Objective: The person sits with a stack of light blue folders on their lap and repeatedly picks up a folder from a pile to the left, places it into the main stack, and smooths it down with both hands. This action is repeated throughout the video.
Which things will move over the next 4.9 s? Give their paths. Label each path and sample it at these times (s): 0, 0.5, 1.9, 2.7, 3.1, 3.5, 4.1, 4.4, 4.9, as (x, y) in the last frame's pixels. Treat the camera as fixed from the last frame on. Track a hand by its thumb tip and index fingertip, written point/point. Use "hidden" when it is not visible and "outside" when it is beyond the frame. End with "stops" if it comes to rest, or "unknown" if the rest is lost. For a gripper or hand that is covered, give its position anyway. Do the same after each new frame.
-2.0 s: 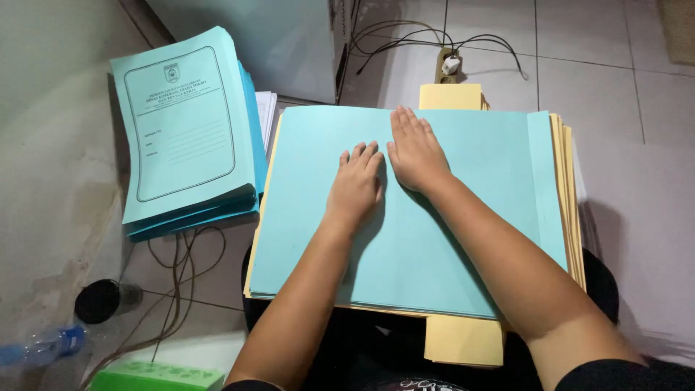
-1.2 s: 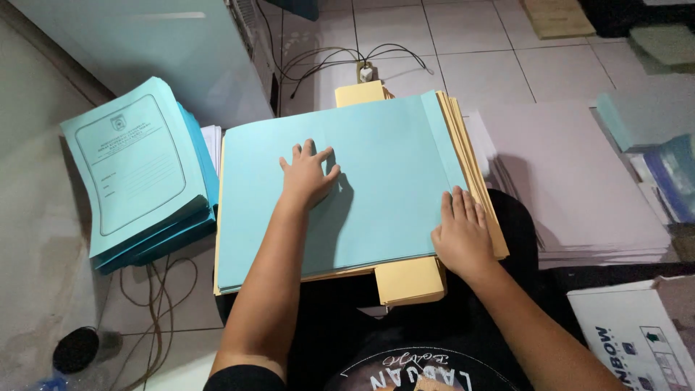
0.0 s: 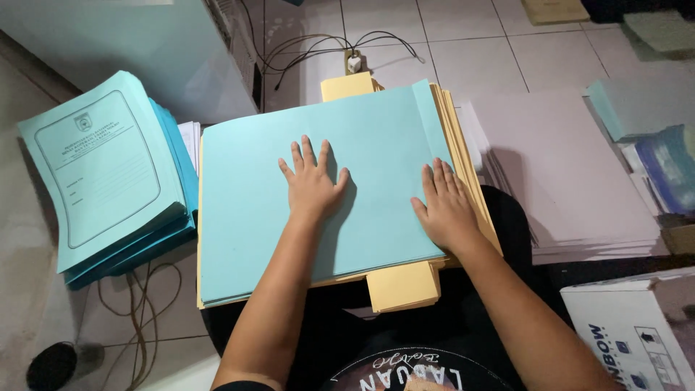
left hand: (345, 171)/(325, 144) (347, 170)/(325, 144) (340, 170)/(323, 145) (348, 190)/(336, 163) (350, 216)/(337, 188) (330, 121)/(311, 103) (343, 209)/(329, 183) stops
right hand: (413, 201)/(427, 170) (411, 172)/(425, 143) (380, 93)/(397, 77) (402, 168)/(415, 143) (403, 167)/(416, 142) (404, 168)/(418, 141) (407, 186)/(424, 160) (403, 166)/(422, 140) (331, 125)/(353, 96)

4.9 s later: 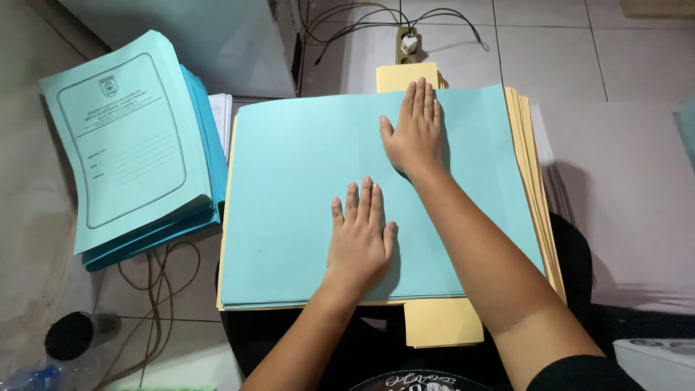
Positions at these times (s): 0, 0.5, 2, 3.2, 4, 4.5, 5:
left hand: (393, 222)/(376, 187) (390, 222)/(374, 188) (383, 260)/(373, 222) (403, 210)/(376, 179) (378, 125)/(358, 98) (355, 201)/(354, 167) (351, 199)/(341, 164)
right hand: (383, 119)/(413, 87) (451, 155)/(479, 128) (429, 237)/(455, 196) (465, 204)/(479, 172) (469, 207)/(489, 172) (440, 204)/(469, 171) (346, 135)/(354, 104)

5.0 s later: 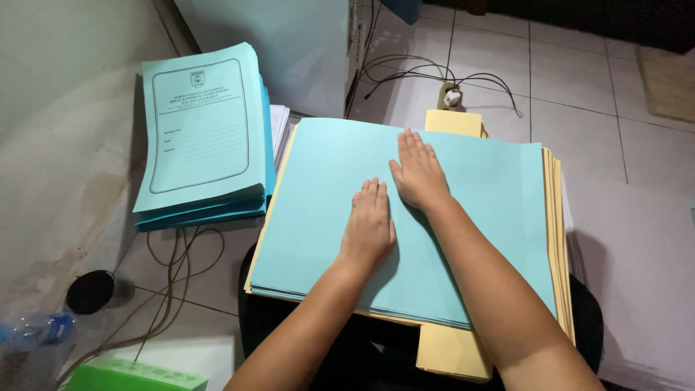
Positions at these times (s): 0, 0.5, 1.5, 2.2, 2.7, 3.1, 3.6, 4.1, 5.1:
light blue paper folder: (201, 126) (201, 126) (201, 126) (201, 126) (201, 126) (203, 125) (273, 165) (462, 236) (460, 228)
left hand: (385, 218)/(383, 185) (386, 215)/(386, 189) (416, 144)/(407, 120) (315, 228)/(321, 216) (254, 190)/(244, 167) (244, 171)/(243, 174) (305, 215)/(320, 193) (498, 358)/(508, 307) (405, 238)/(406, 202)
right hand: (390, 161)/(402, 137) (491, 190)/(519, 174) (496, 225)/(520, 200) (360, 256)/(366, 214) (336, 242)/(343, 204) (336, 241)/(342, 204) (379, 200)/(349, 194) (519, 279)/(521, 259) (509, 278)/(534, 243)

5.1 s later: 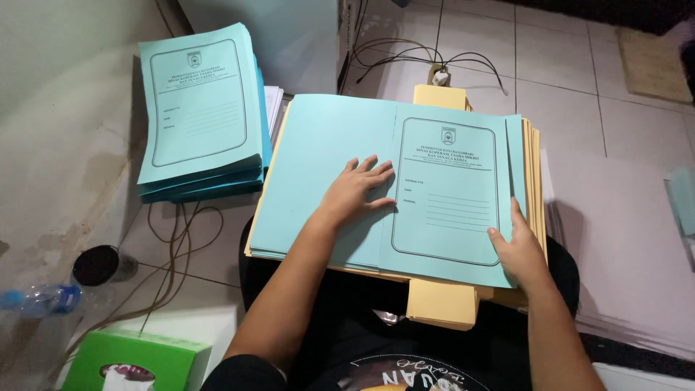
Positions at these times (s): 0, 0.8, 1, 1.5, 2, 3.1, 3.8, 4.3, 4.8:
light blue paper folder: (447, 193) (446, 189) (450, 187) (450, 166) (398, 187) (391, 189) stops
left hand: (396, 203)/(396, 170) (393, 205)/(393, 176) (395, 205)/(394, 175) (383, 193)/(393, 171) (254, 150)/(261, 129) (401, 153)/(403, 136) (397, 154)/(400, 136) (412, 168)/(409, 139) (416, 168)/(411, 137)
right hand: (492, 235)/(514, 203) (499, 214)/(506, 198) (535, 197)/(535, 186) (451, 194)/(455, 188) (375, 218)/(387, 183) (488, 277)/(495, 233) (509, 270)/(517, 267) (469, 219)/(489, 194) (479, 190)/(497, 167)

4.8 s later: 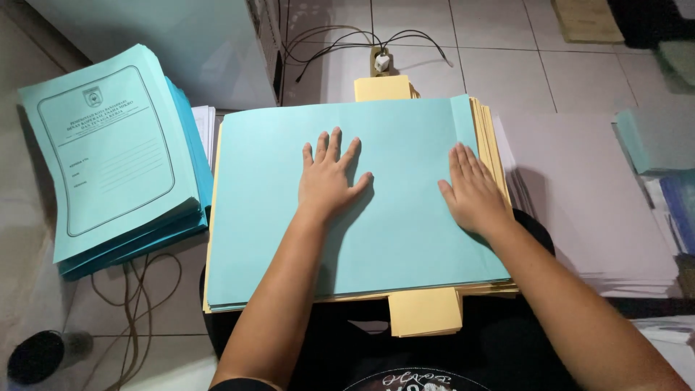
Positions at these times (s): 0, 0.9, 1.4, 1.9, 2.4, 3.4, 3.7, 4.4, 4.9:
left hand: (369, 175)/(358, 142) (374, 242)/(356, 212) (364, 139)/(345, 117) (346, 146)/(330, 124) (347, 149)/(333, 127) (352, 151)/(346, 127) (364, 242)/(354, 211) (194, 196)/(163, 181) (161, 190)/(165, 192)
right hand: (440, 183)/(453, 155) (439, 193)/(452, 164) (441, 193)/(451, 162) (448, 195)/(463, 167) (441, 194)/(459, 166) (433, 201)/(454, 173) (431, 206)/(455, 179) (263, 233)/(262, 193) (262, 236)/(261, 196)

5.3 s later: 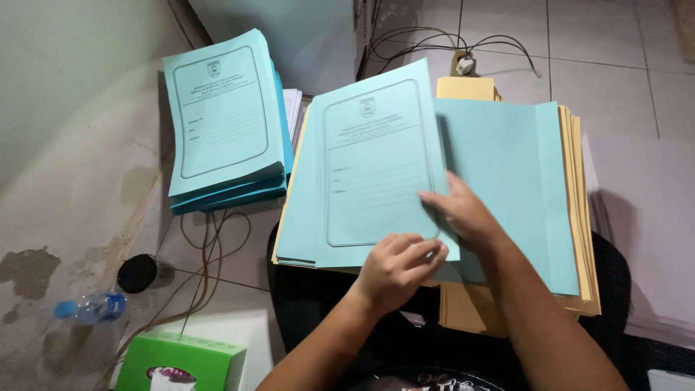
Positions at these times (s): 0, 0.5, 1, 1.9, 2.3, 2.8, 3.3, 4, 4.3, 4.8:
light blue paper folder: (378, 168) (486, 185) (480, 185) (477, 185) (478, 186) (470, 161) (415, 182) (415, 193) (409, 193) (409, 190)
left hand: (440, 254)/(444, 254) (406, 185)/(412, 169) (418, 203)/(418, 164) (416, 209)/(416, 168) (416, 209)/(416, 168) (411, 190)/(417, 168) (241, 162)/(252, 120) (416, 152)/(420, 129) stops
right hand: (415, 191)/(414, 178) (533, 218)/(566, 184) (526, 217)/(557, 184) (527, 218)/(551, 183) (528, 212)/(540, 182) (433, 190)/(424, 176) (394, 225)/(401, 188) (471, 213)/(485, 184) (525, 249)/(527, 211) (549, 272)/(544, 224)

